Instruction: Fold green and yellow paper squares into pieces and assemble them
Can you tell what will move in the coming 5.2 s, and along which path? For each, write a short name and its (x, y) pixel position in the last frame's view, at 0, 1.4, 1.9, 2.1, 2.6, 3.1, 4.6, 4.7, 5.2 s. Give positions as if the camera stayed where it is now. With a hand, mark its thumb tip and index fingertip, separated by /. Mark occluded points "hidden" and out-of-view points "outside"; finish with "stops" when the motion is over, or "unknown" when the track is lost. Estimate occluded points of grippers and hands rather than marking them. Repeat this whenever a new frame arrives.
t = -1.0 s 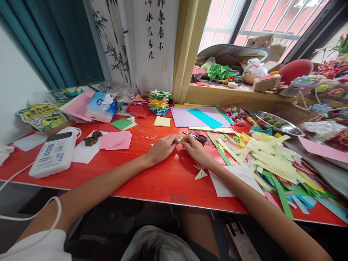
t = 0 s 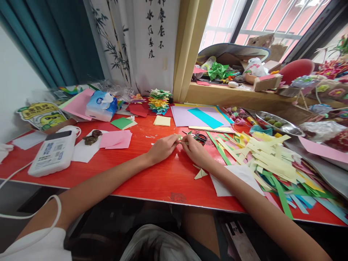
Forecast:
folded green paper piece: hidden hidden (190, 140) (190, 140) (190, 140) (190, 140) (189, 146) stops
folded pale yellow paper piece: (201, 173) (201, 173) (201, 173) (201, 173) (201, 173) (200, 174) (187, 165) stops
left hand: (178, 143)/(179, 144) (179, 137)/(179, 144) (184, 145)/(181, 152) (182, 141)/(179, 147) (176, 135)/(175, 141) (176, 135)/(175, 138) (177, 138)/(175, 135) stops
right hand: (183, 143)/(183, 144) (183, 138)/(186, 150) (186, 139)/(188, 153) (194, 132)/(192, 140) (190, 151)/(191, 140) (206, 179)/(198, 167) (189, 153)/(186, 142) (189, 150)/(185, 140) (186, 155)/(184, 140)

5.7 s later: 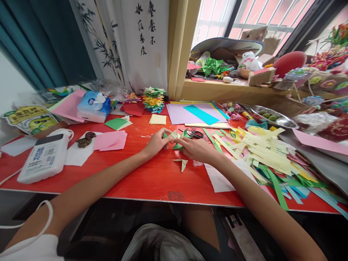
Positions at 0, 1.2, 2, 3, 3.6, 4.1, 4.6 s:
folded green paper piece: (180, 143) (180, 135) stops
right hand: (185, 148)/(176, 141) (184, 138)/(182, 140) (186, 135)/(183, 125) (189, 132)/(185, 130) (187, 132)/(188, 132) (184, 135)/(186, 134) (186, 136)/(180, 136)

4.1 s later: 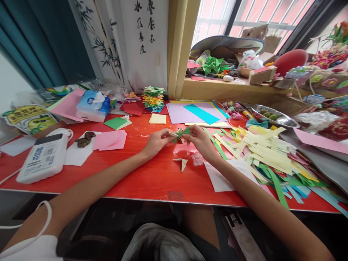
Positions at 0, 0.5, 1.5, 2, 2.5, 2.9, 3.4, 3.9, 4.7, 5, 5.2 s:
folded pale yellow paper piece: (183, 162) (183, 162) (183, 162) (183, 162) (183, 162) (183, 162) (183, 162) (183, 162) (181, 163) (176, 145) (177, 141)
left hand: (176, 137)/(176, 136) (175, 137)/(177, 135) (175, 136)/(178, 135) (176, 137)/(179, 136) (175, 136)/(175, 138) (175, 137)/(176, 140) (175, 137)/(174, 137) (176, 136)/(174, 139) (170, 130)/(170, 130) stops
right hand: (184, 134)/(186, 133) (186, 135)/(180, 135) (185, 137)/(177, 136) (184, 137)/(178, 137) (180, 138)/(185, 148) (179, 140)/(182, 150) (182, 135)/(184, 145) (187, 130)/(185, 141) (186, 166)/(182, 162) (180, 148)/(184, 154) (182, 141)/(184, 148)

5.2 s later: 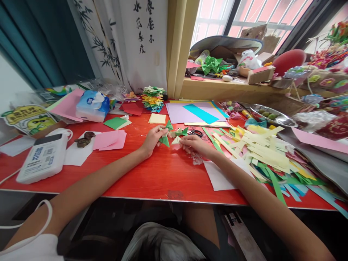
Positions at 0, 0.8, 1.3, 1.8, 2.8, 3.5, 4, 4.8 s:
green and yellow origami assembly: (171, 134) (172, 135) (175, 135) stops
folded pale yellow paper piece: (177, 141) (180, 133) (188, 126) (184, 131) (184, 135) stops
left hand: (169, 129)/(168, 132) (173, 134)/(172, 130) (175, 136)/(175, 134) (174, 135)/(175, 133) (175, 138)/(179, 135) (175, 139)/(179, 135) (176, 139)/(181, 135) (176, 140)/(180, 138)
right hand: (181, 141)/(183, 148) (184, 134)/(180, 132) (189, 129)/(189, 126) (187, 134)/(181, 132) (187, 137)/(179, 135) stops

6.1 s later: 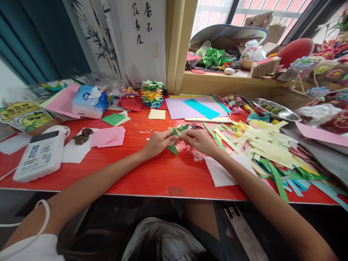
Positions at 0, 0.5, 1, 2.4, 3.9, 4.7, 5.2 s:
left hand: (178, 136)/(179, 140) (175, 135)/(179, 128) (174, 136)/(179, 128) (175, 134)/(181, 131) (177, 140)/(179, 137) stops
right hand: (183, 135)/(185, 142) (188, 128)/(181, 129) (188, 127)/(180, 129) (185, 132)/(178, 133) (187, 138)/(179, 136) (189, 137)/(179, 138) (184, 140)/(177, 137)

